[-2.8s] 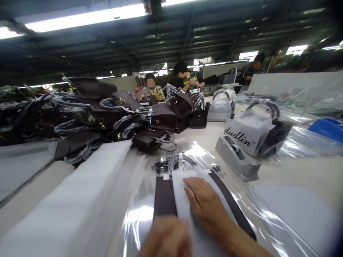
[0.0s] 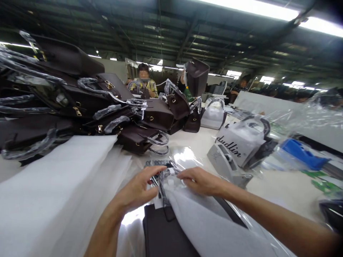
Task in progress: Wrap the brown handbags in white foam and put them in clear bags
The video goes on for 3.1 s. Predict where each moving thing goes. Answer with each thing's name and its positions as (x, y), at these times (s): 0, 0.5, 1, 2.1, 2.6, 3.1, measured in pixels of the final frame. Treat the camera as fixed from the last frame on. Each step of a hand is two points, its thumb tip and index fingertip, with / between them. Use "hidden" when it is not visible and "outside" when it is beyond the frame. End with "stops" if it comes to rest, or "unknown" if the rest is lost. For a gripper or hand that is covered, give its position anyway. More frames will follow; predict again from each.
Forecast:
brown handbag with wrapped handles: (190, 228) (207, 238) outside outside outside outside
white foam sheet: (209, 225) (210, 239) outside outside outside outside
left hand: (158, 189)/(168, 170) (166, 209)/(172, 210) (169, 216)/(175, 210) outside outside outside
right hand: (183, 180)/(176, 181) (183, 197)/(183, 197) (181, 200)/(179, 201) outside outside outside

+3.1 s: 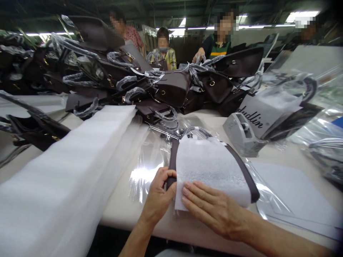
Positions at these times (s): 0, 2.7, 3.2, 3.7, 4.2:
brown handbag with wrapped handles: (212, 171) (204, 169) (209, 171) (207, 169) (208, 173)
left hand: (177, 182)/(178, 177) (180, 189)/(183, 178) (179, 193)/(181, 177) (177, 193)/(189, 193) (178, 193)/(190, 194)
right hand: (199, 212)/(185, 202) (277, 144)/(277, 149) (194, 209)/(192, 216) (190, 200)/(189, 210) (190, 206)/(191, 206)

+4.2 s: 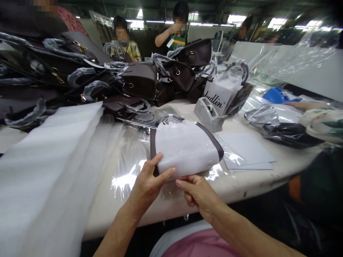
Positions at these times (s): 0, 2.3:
brown handbag with wrapped handles: (185, 148) (196, 144)
left hand: (162, 175)/(173, 171) (145, 170)/(147, 156)
right hand: (175, 180)/(176, 182) (207, 103)/(205, 99)

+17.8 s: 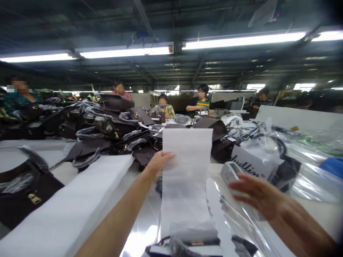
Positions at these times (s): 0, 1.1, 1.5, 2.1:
brown handbag with white serrated tag: (201, 250) (201, 250) outside outside
white foam sheet: (186, 178) (190, 194) (199, 214) (209, 234)
left hand: (176, 153)/(176, 153) (188, 183)/(191, 176) (199, 212)/(203, 217) (198, 222)/(206, 231)

